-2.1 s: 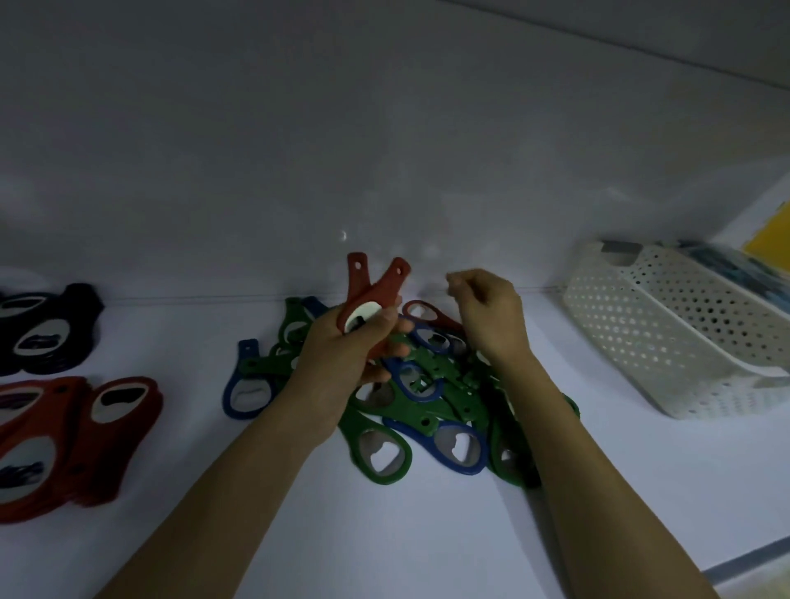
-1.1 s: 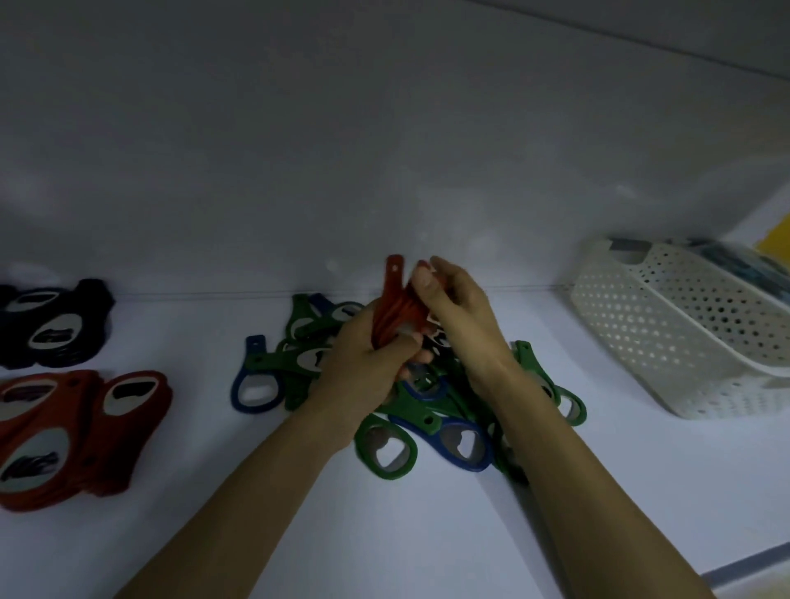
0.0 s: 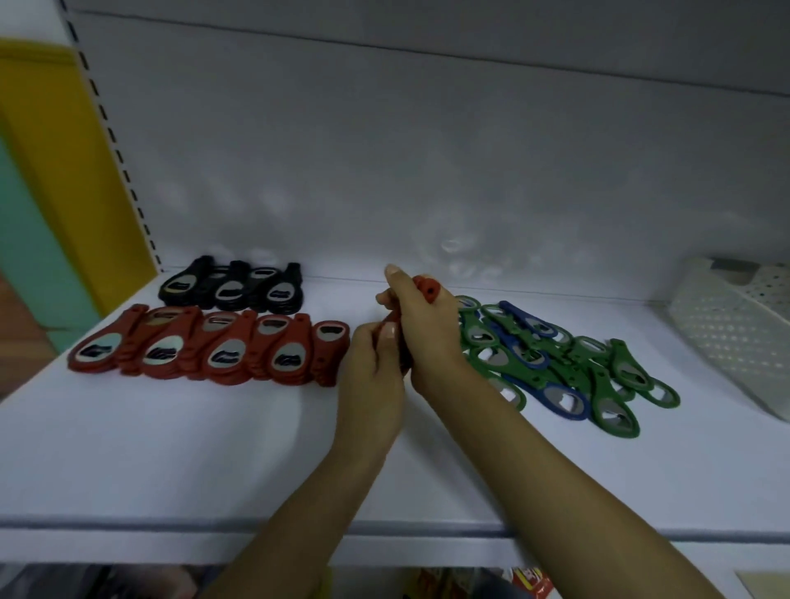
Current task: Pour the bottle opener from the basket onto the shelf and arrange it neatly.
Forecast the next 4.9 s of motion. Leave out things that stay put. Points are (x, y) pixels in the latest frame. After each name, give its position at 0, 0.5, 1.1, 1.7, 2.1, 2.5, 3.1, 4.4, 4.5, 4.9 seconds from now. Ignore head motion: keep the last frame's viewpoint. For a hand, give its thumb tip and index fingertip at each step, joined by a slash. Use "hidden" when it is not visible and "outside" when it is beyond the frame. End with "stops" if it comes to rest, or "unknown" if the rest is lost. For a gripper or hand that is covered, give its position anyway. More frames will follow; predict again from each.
stack of red bottle openers: (413, 309) (388, 339) (356, 356) stops
stack of green bottle openers: hidden hidden hidden hidden hidden hidden (435, 303) (420, 291) stops
left hand: (386, 324)/(407, 325) (363, 341)/(347, 321) (350, 380)/(336, 320) (349, 378)/(338, 320) (391, 367)/(384, 311) (497, 355)/(484, 319) (413, 297)/(418, 283) (422, 297)/(430, 292) (419, 289)/(434, 292) (406, 278)/(433, 283)
right hand: (389, 266)/(392, 292) (375, 321)/(376, 308) (381, 330)/(386, 348) (380, 345)/(364, 324) (433, 357)/(436, 332) (504, 345)/(495, 325) (427, 314)/(438, 320) (513, 284)/(503, 294) (508, 283)/(501, 291) (488, 268)/(488, 283)

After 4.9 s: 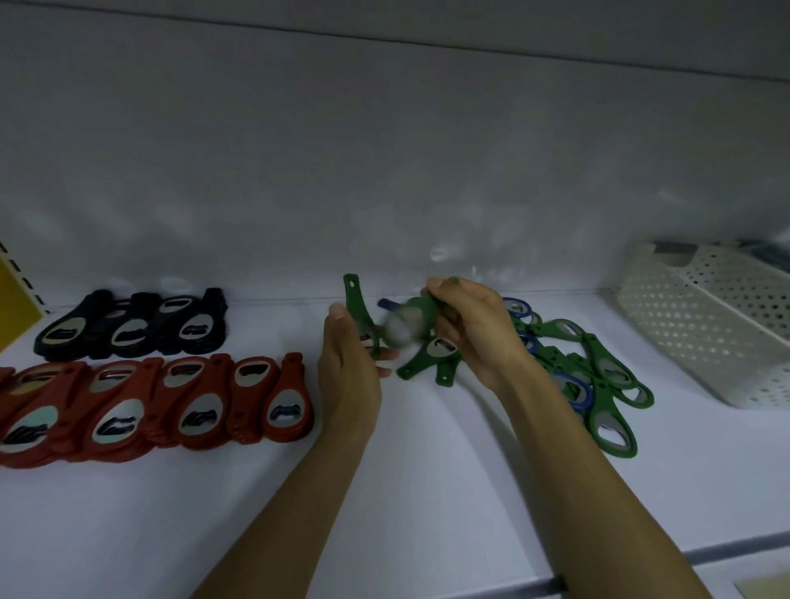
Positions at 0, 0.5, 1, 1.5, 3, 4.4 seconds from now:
stack of green bottle openers: (359, 315) (379, 320) (363, 324) (375, 332) (395, 334) (406, 336)
left hand: (335, 304)/(368, 305) (394, 328)/(391, 316) (381, 327)/(377, 314) (387, 327)/(390, 316) (412, 346)/(414, 330) (436, 357)/(432, 323)
right hand: (428, 281)/(428, 301) (408, 331)/(434, 338) (474, 292)/(460, 294) (440, 303)/(430, 298) (458, 358)/(435, 333) (434, 327)/(454, 339)

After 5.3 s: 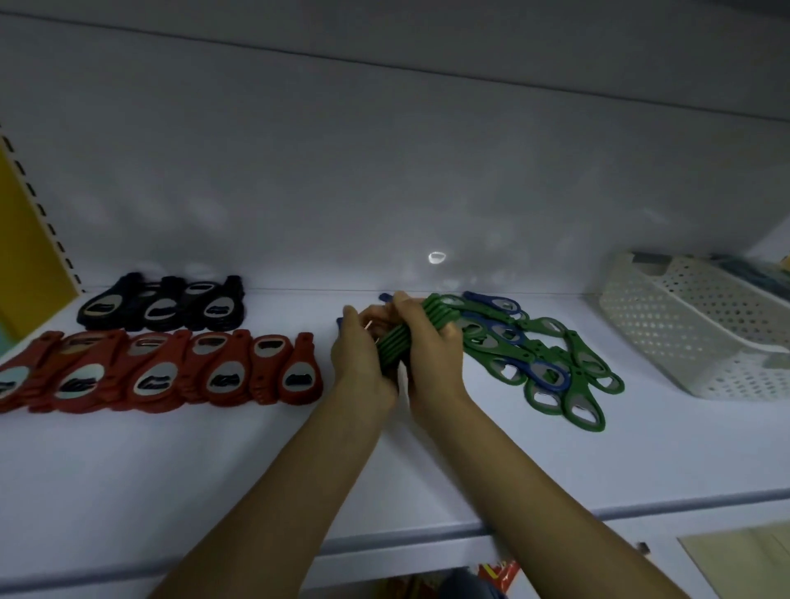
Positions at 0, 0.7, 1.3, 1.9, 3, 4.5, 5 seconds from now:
stack of green bottle openers: (413, 331) (183, 325) outside outside hidden hidden hidden
left hand: (356, 300)/(393, 307) (167, 337)/(176, 337) outside outside (449, 352)/(424, 335) (422, 304)/(431, 318) (432, 318)/(440, 320)
right hand: (387, 300)/(381, 301) (158, 276)/(147, 306) outside outside (513, 382)/(513, 376) (433, 352)/(420, 353) (475, 341)/(483, 346)

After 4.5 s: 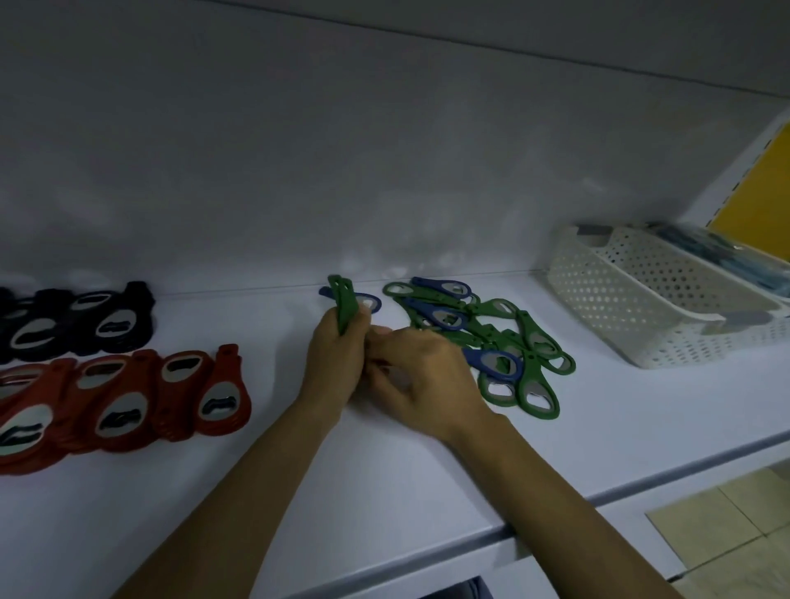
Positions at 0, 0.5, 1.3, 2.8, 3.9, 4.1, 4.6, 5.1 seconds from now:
stack of green bottle openers: (344, 306) (361, 311) (372, 317) (371, 313) (381, 305) (402, 292) (174, 333) outside
left hand: (362, 300)/(373, 314) (374, 315)/(384, 316) (386, 325)/(389, 308) (391, 320)/(392, 308) (395, 342)/(391, 305) (375, 302)/(403, 291) (143, 319)/(183, 302) outside
right hand: (377, 356)/(363, 357) (424, 334)/(434, 338) (451, 305)/(446, 309) (455, 304)/(447, 307) (356, 295)/(366, 324) (384, 260)/(376, 270) (88, 284)/(132, 317) outside

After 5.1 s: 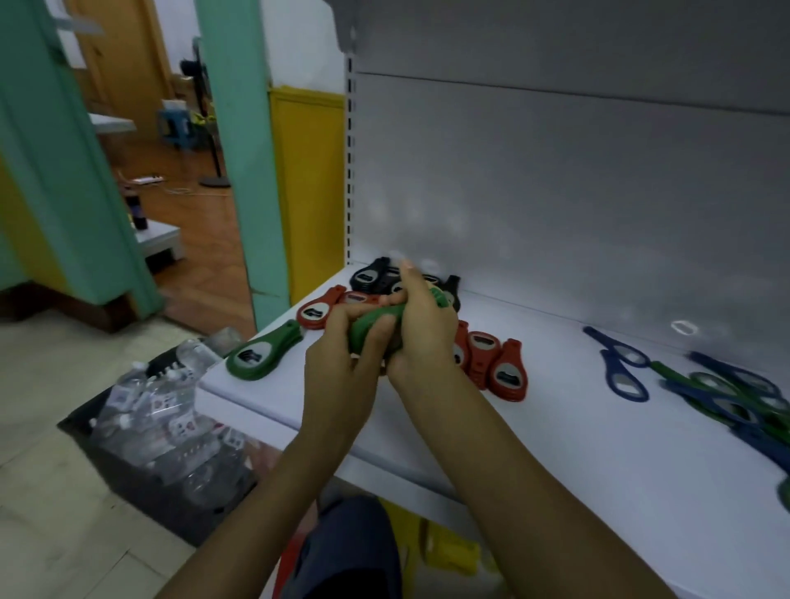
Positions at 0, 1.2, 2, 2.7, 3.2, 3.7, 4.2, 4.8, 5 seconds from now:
stack of green bottle openers: (393, 319) (283, 357) (286, 359) (298, 359) stops
stack of green bottle openers: hidden hidden hidden hidden hidden hidden (724, 437) (778, 445) (760, 439)
left hand: (387, 315)/(383, 319) (272, 355)/(273, 333) (283, 380)/(273, 333) (325, 385)/(315, 301) (676, 469)/(669, 382) (730, 502)/(732, 462) (730, 438)/(736, 459) outside (779, 433)/(785, 442)
right hand: (393, 262)/(391, 284) (294, 374)/(271, 357) (311, 365)/(320, 359) (325, 361)/(324, 315) (675, 451)/(714, 411) (778, 505)/(785, 513) (734, 484)/(722, 479) outside outside/(764, 467)

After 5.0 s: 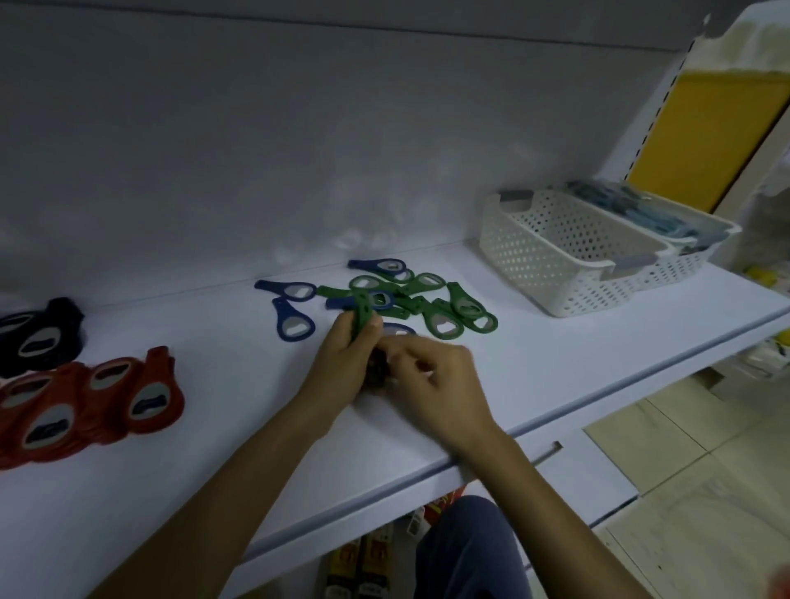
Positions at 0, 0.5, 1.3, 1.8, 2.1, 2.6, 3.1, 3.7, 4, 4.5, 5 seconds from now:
stack of green bottle openers: (367, 331) (359, 319) (354, 313) (338, 310) (354, 314) (345, 309) (365, 314) (89, 355) outside outside outside
left hand: (379, 317)/(385, 321) (368, 320)/(370, 307) (359, 316)/(366, 301) (362, 298)/(364, 298) (366, 313)/(363, 299) (371, 298)/(362, 286) (373, 345)/(374, 309) (48, 355)/(82, 316) outside outside outside
right hand: (395, 346)/(373, 352) (450, 317)/(448, 330) (450, 310)/(453, 317) (363, 324)/(355, 332) (446, 315)/(452, 301) (366, 299)/(365, 297) (340, 290)/(332, 312) (31, 302)/(31, 338) outside outside outside

